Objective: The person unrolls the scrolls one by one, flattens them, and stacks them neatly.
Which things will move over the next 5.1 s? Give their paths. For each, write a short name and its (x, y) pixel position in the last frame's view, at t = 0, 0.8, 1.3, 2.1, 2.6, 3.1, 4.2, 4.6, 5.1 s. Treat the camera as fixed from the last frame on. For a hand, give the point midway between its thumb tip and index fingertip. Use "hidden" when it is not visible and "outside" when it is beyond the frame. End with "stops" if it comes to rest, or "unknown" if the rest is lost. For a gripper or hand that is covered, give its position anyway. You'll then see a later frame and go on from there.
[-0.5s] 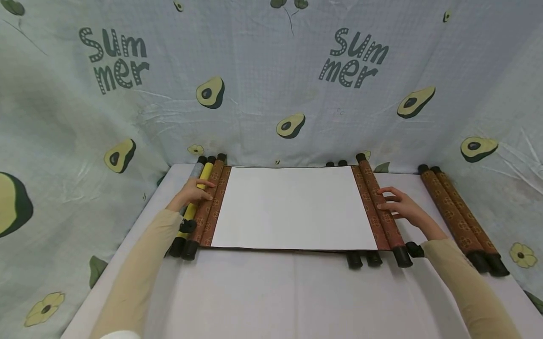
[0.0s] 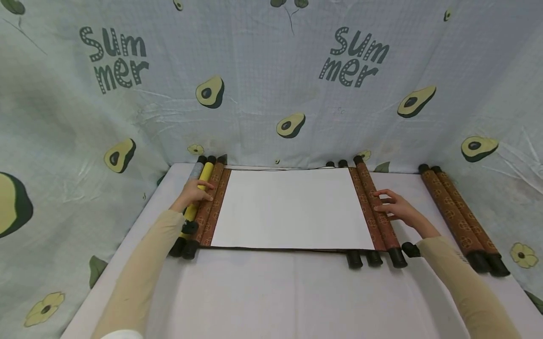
left hand: (209, 193) (209, 195) (210, 199) (205, 239) (200, 247) (200, 243) (205, 237) (208, 233) (222, 231)
right hand: (370, 200) (367, 203) (373, 214) (379, 243) (378, 254) (376, 252) (372, 251) (373, 246) (380, 241)

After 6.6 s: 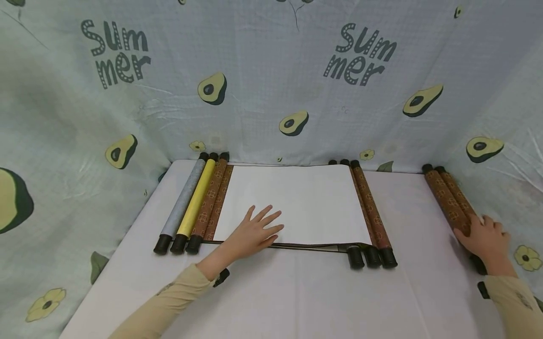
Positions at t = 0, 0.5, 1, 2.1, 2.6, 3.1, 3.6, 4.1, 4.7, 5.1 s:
brown patterned scroll: (462, 216) (462, 215) (462, 215) (460, 215) (455, 212) (439, 204) (408, 195) (373, 193) (343, 202) (329, 210)
right hand: (459, 223) (463, 231) (467, 233) (462, 231) (457, 229) (442, 219) (415, 211) (382, 208) (356, 216) (344, 224)

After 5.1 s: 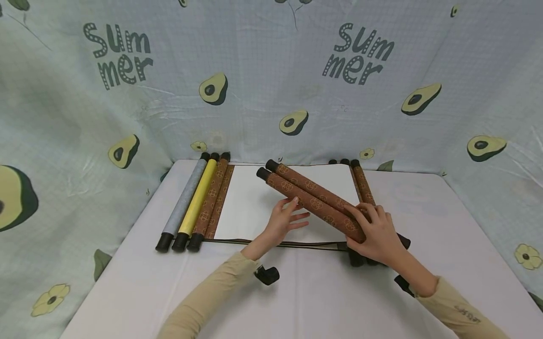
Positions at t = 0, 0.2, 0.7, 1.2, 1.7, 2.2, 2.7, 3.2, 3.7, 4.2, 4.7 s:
brown patterned scroll: (327, 205) (320, 209) (314, 209) (309, 202) (302, 197) (306, 198) (306, 197) (305, 200) (309, 201) (309, 206) (311, 206)
left hand: (292, 198) (289, 197) (285, 196) (282, 191) (279, 183) (281, 176) (286, 179) (289, 185) (289, 187) (289, 190) (296, 191)
right hand: (343, 221) (339, 223) (334, 224) (328, 220) (323, 217) (318, 209) (314, 205) (312, 207) (321, 206) (330, 214) (324, 213)

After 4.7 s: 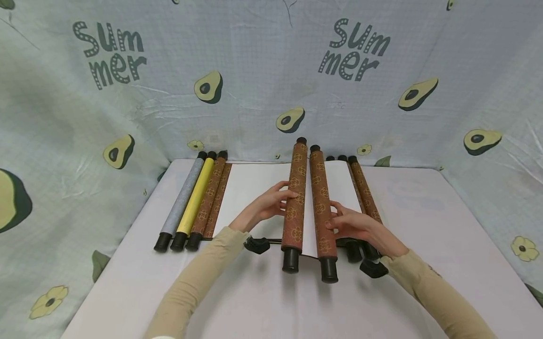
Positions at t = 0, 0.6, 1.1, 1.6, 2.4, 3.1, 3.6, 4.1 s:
left hand: (293, 189) (296, 194) (289, 190) (289, 194) (287, 194) (279, 194) stops
right hand: (321, 211) (317, 204) (324, 204) (328, 202) (335, 198) (342, 190) (339, 195) (342, 198)

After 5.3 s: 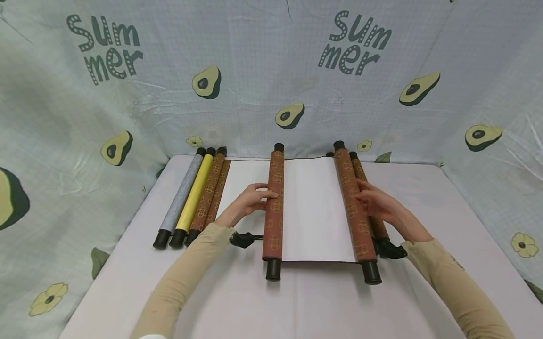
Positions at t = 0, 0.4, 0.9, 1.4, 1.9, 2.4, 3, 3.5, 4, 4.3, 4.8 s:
left hand: (269, 188) (269, 182) (276, 189) (269, 187) (263, 186) (264, 189) (263, 185) (263, 189) (258, 189) (256, 190) (253, 188)

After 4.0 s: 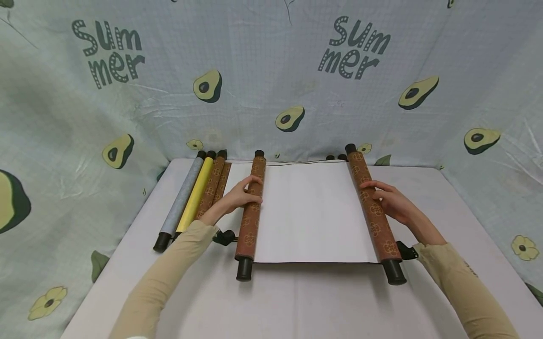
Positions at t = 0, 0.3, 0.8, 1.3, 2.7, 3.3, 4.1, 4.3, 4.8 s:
left hand: (259, 191) (257, 192) (253, 190) (251, 194) (242, 195) (238, 197) (232, 198) (231, 196) (229, 193)
right hand: (361, 190) (360, 191) (360, 195) (361, 192) (370, 188) (376, 200) (378, 198) (380, 197) (385, 190)

